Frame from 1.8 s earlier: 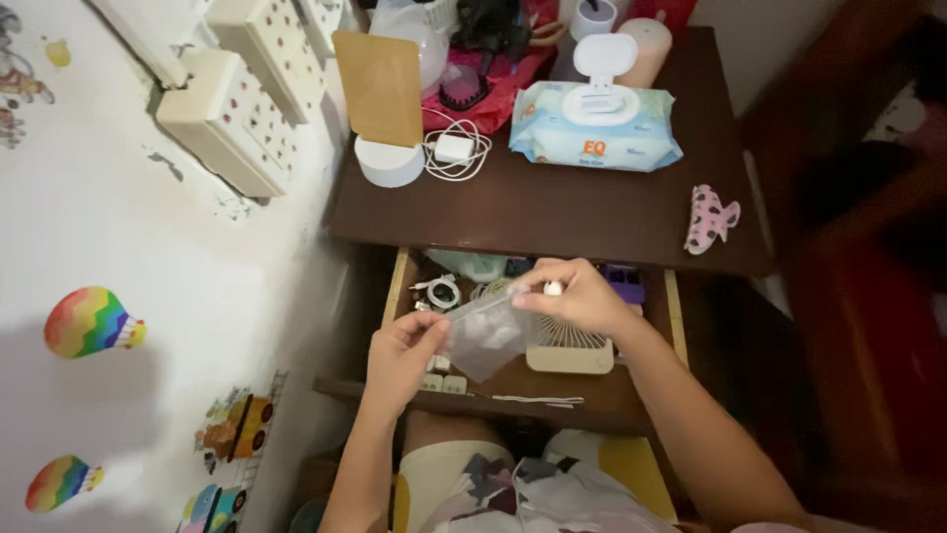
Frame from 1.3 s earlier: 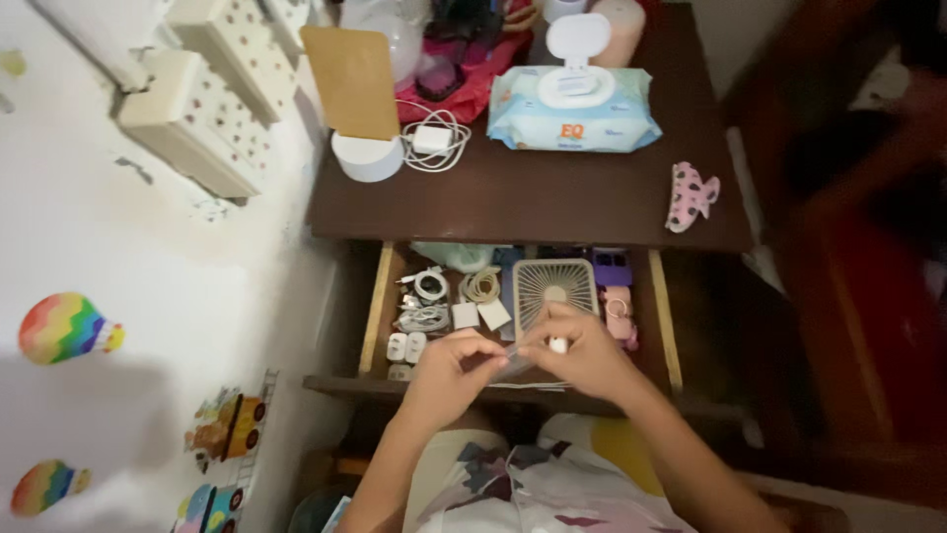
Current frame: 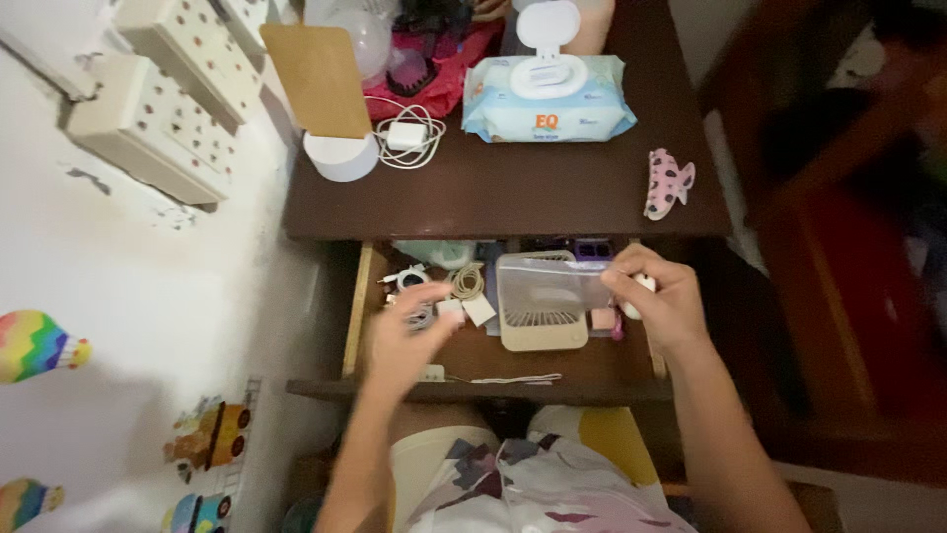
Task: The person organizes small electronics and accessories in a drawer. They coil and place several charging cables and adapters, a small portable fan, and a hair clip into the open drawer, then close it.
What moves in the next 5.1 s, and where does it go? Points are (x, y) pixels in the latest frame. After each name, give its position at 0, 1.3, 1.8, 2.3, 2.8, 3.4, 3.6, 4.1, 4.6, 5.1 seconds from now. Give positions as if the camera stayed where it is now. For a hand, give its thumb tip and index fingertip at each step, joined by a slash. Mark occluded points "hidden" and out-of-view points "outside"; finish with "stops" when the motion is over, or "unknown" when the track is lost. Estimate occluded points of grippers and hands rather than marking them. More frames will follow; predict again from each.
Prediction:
clear plastic zip bag: (552, 286) (483, 297) (422, 296) (468, 297) (514, 333) (506, 321) (482, 298) (529, 302) (523, 315) hidden
small round white device: (638, 295) (540, 341) (583, 310) hidden hidden (592, 339) (625, 338) (740, 336) (657, 348) hidden
beige square portable fan: (540, 302) (540, 302) (540, 302) (540, 302) (539, 295) (546, 288) (560, 298) (666, 285) (593, 298) (534, 305)
left hand: (455, 320)/(448, 294) (463, 304)/(464, 304) (405, 302)/(405, 303) (449, 316)/(463, 311) (495, 325)/(503, 328) (486, 313)/(494, 314) (465, 297)/(463, 294) (521, 297)/(526, 298) (517, 294)/(517, 301) (514, 316)/(509, 320)
right hand: (605, 280)/(609, 281) (516, 317)/(513, 322) (556, 312)/(563, 299) (572, 340)/(589, 331) (567, 340)/(584, 322) (570, 310)/(572, 317) (587, 317)/(595, 315) (705, 314)/(709, 322) (632, 321)/(635, 323) (572, 327)/(583, 329)

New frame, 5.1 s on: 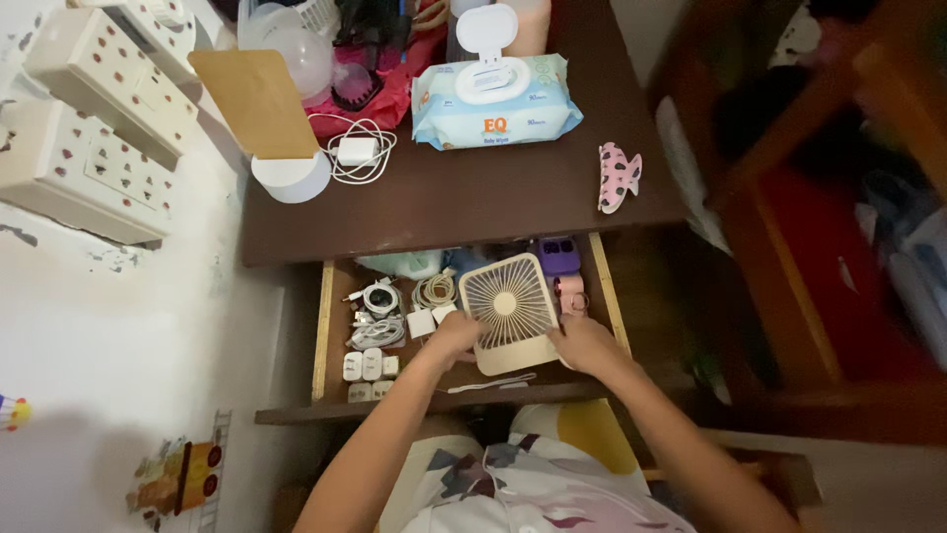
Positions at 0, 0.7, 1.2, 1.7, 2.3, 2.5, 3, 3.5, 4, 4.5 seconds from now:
small round white device: hidden hidden hidden (558, 358) (535, 297) (521, 300) (463, 346) (439, 365) (434, 367) (426, 368)
left hand: (491, 325)/(488, 328) (509, 321)/(495, 307) (513, 319)/(496, 301) (505, 301)/(477, 280) (527, 309)/(523, 290) (513, 308)/(511, 289) (381, 290)/(377, 274) (344, 333)/(342, 319) (358, 333)/(354, 322) (351, 320)/(369, 350)
right hand: (550, 330)/(562, 330) (545, 340)/(562, 321) (549, 338)/(563, 333) (536, 341)/(547, 303) (542, 301)/(538, 281) (528, 310)/(528, 284) (469, 354)/(463, 326) (446, 368)/(452, 353) (441, 366)/(453, 358) (430, 359)/(450, 363)

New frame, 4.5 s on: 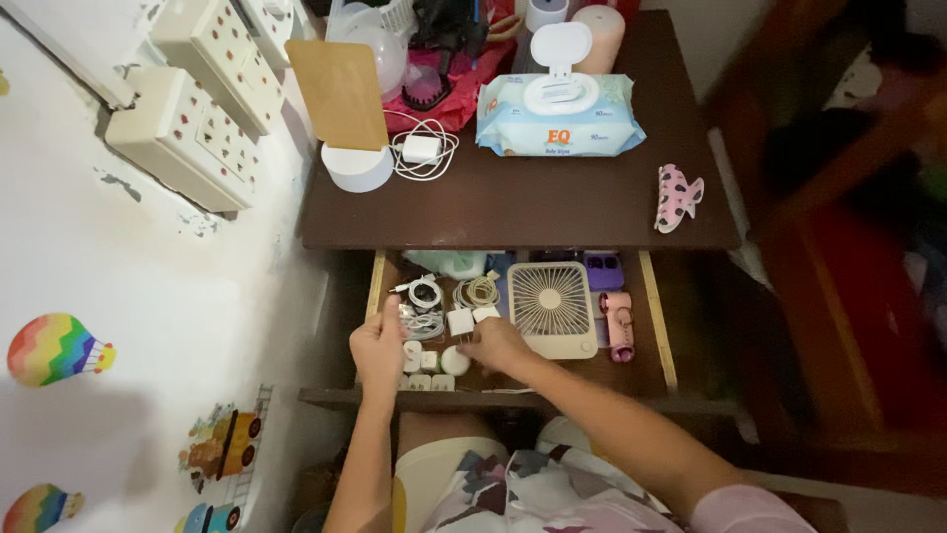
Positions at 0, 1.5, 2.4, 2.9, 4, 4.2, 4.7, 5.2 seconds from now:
pink spotted hair claw clip: (676, 197) (676, 190) (423, 197) (417, 174) stops
left hand: (392, 303)/(405, 333) (484, 343)/(476, 336) (490, 342)/(479, 332) (486, 344)/(477, 334) (482, 336)/(478, 331) (481, 335)/(479, 331) (502, 363)/(490, 357) (538, 418)/(487, 410)
right hand: (460, 351)/(478, 358) (691, 188)/(701, 186) (437, 187)/(437, 175) (434, 164)/(433, 153) (461, 226)/(457, 202) (541, 226)/(540, 217) (616, 305)/(611, 289) (559, 375)/(562, 319)

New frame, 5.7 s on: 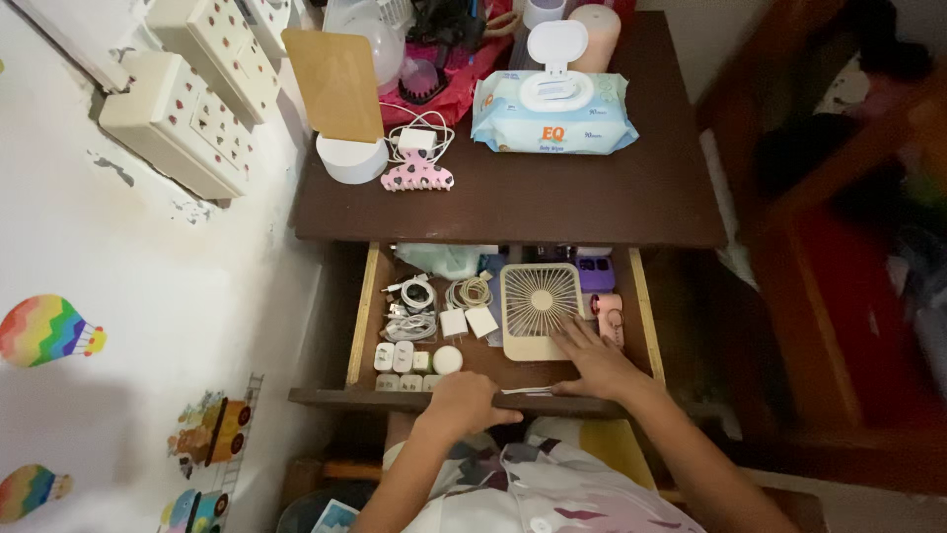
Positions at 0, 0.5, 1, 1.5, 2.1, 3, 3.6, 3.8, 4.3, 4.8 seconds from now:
left hand: (521, 423)/(487, 408) (506, 334)/(490, 281) (433, 330)/(421, 312) (417, 338)/(406, 321) (392, 327)/(391, 317) (515, 358)/(525, 303) (519, 365)/(521, 311) (526, 335)/(524, 309) (538, 372)/(520, 337) (467, 414)/(442, 390)
right hand: (554, 396)/(555, 330) (529, 344)/(548, 292) (555, 340)/(552, 311) (541, 356)/(535, 299) (605, 318)/(600, 301) (572, 370)/(561, 319) (572, 367)/(561, 323) (572, 369)/(560, 324) (573, 365)/(563, 319) (578, 376)/(599, 388)

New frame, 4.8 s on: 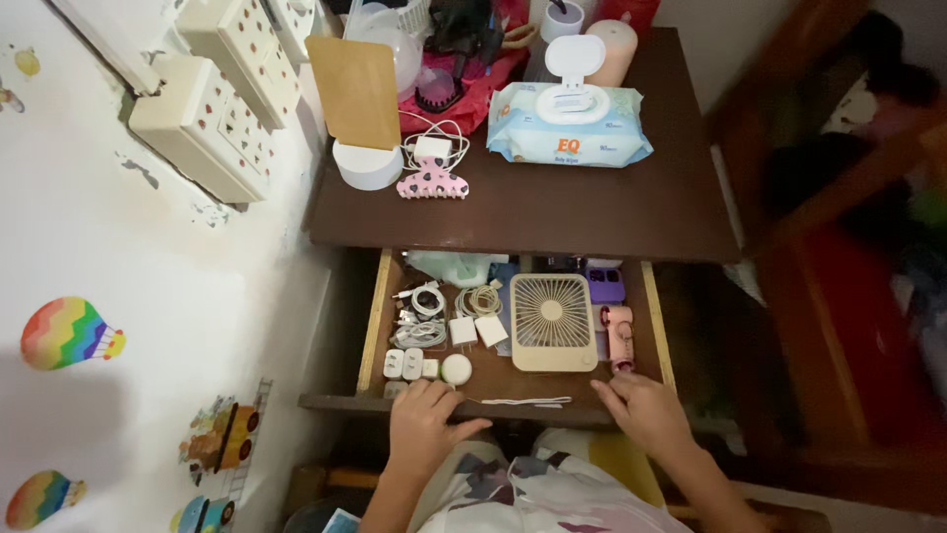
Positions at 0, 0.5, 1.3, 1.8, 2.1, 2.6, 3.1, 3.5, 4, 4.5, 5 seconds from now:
left hand: (485, 426)/(459, 401) (484, 424)/(459, 400) (518, 416)/(484, 398) (520, 417)/(487, 400) (520, 413)/(488, 397) (522, 409)/(489, 392) (500, 403)/(462, 384) (284, 344)/(299, 346) (288, 369)/(297, 386) (294, 379)/(306, 391) (292, 378)/(302, 393)
right hand: (595, 388)/(615, 401) (591, 385)/(606, 395) (553, 429)/(565, 405) (553, 426)/(551, 409) (547, 413)/(533, 400) (541, 412)/(528, 399) (558, 405)/(543, 381) (753, 359)/(715, 374) (750, 368)/(738, 406) (761, 375)/(746, 408) (750, 373)/(745, 413)

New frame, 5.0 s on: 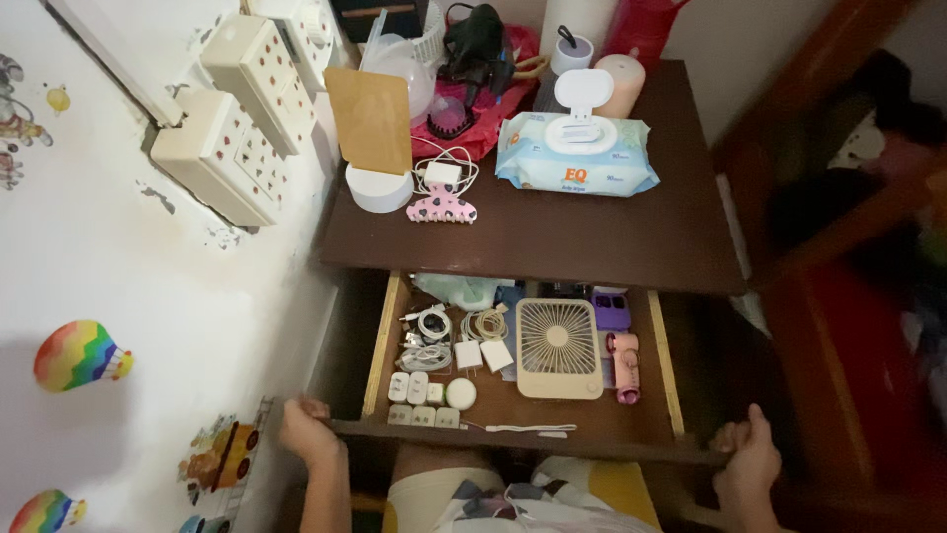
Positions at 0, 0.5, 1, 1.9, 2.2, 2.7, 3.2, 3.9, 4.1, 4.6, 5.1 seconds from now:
left hand: (299, 401)/(308, 416) (292, 402)/(303, 415) (285, 400)/(301, 416) (286, 402)/(301, 420) (282, 400)/(297, 419) (284, 396)/(303, 415) (291, 391)/(306, 406) (442, 332)/(428, 291) (472, 349)/(461, 321) (560, 436)/(556, 432) (565, 444)/(559, 444)
right hand: (755, 407)/(751, 449) (756, 408)/(753, 445) (749, 403)/(743, 437) (756, 407)/(748, 443) (750, 403)/(745, 438) (758, 403)/(750, 436) (745, 397)/(737, 427) (568, 356)/(585, 297) (541, 347)/(558, 293) (562, 304)/(551, 261) (564, 285)/(544, 245)

